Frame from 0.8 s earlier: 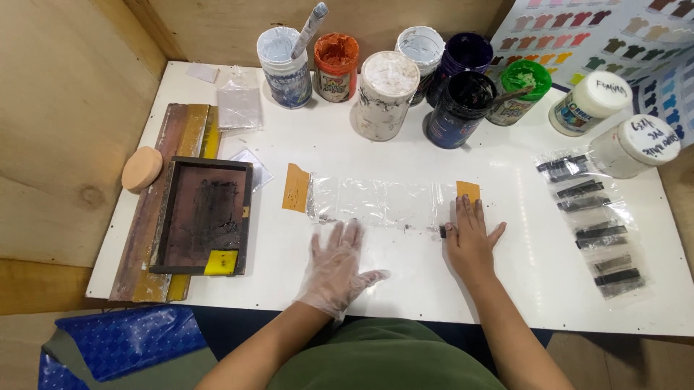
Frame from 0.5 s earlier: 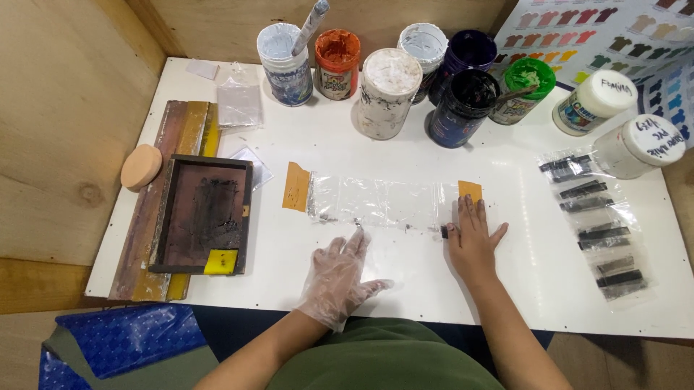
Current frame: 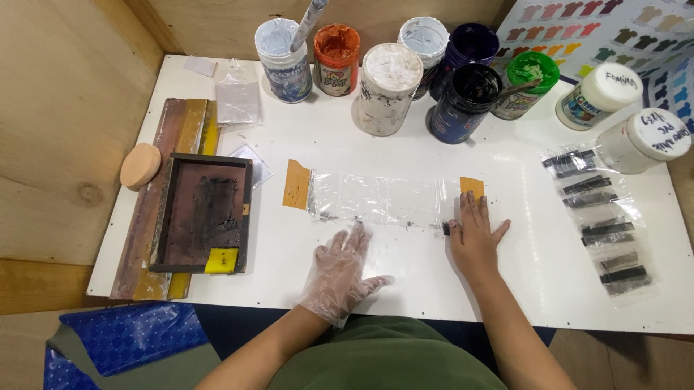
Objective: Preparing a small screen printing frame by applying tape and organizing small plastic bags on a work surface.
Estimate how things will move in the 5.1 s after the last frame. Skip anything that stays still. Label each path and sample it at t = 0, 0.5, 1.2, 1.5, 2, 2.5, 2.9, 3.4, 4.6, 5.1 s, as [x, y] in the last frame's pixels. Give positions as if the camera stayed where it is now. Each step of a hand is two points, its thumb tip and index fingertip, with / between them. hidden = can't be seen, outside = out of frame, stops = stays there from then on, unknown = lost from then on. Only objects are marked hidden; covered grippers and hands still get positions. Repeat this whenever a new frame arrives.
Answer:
small dark wooden screen printing frame: [204, 213] [204, 213] [204, 213] [204, 213] [204, 213] [204, 213] [203, 213] [221, 214] [317, 204] [316, 196]
left hand: [393, 278]/[368, 231] [381, 269]/[350, 220] [377, 268]/[359, 220] [391, 269]/[374, 223] [301, 235]/[307, 239] [140, 242]/[135, 242] [156, 248]/[147, 247] [182, 252]/[176, 244] [283, 226]/[277, 224] [281, 221]/[276, 217]
right hand: [453, 220]/[463, 197] [454, 220]/[463, 197] [454, 221]/[464, 197] [454, 222]/[464, 198] [452, 220]/[460, 196] [286, 236]/[286, 226] [248, 231]/[265, 235] [254, 239]/[277, 245] [354, 231]/[358, 232] [356, 238]/[359, 227]

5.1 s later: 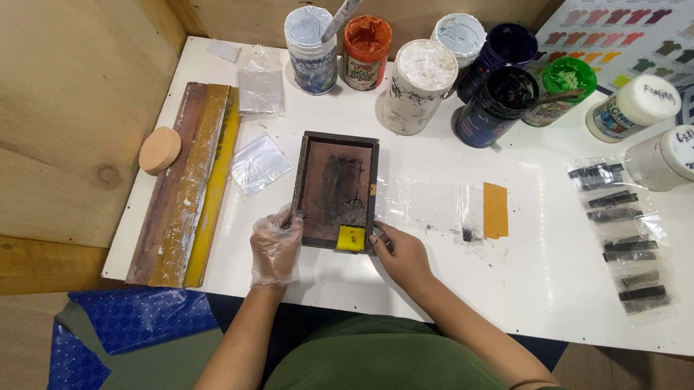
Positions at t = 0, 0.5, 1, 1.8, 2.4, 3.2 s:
small dark wooden screen printing frame: [336, 192] [337, 191] [339, 193] [299, 172] [350, 191] [346, 191]
left hand: [299, 214]/[293, 210] [300, 217]/[293, 211] [304, 218]/[295, 213] [262, 210]/[256, 201] [317, 215]/[305, 213] [308, 215]/[299, 210]
right hand: [375, 236]/[377, 226] [373, 240]/[378, 226] [377, 237]/[381, 227] [394, 236]/[386, 222] [387, 237]/[391, 221] [382, 239]/[386, 217]

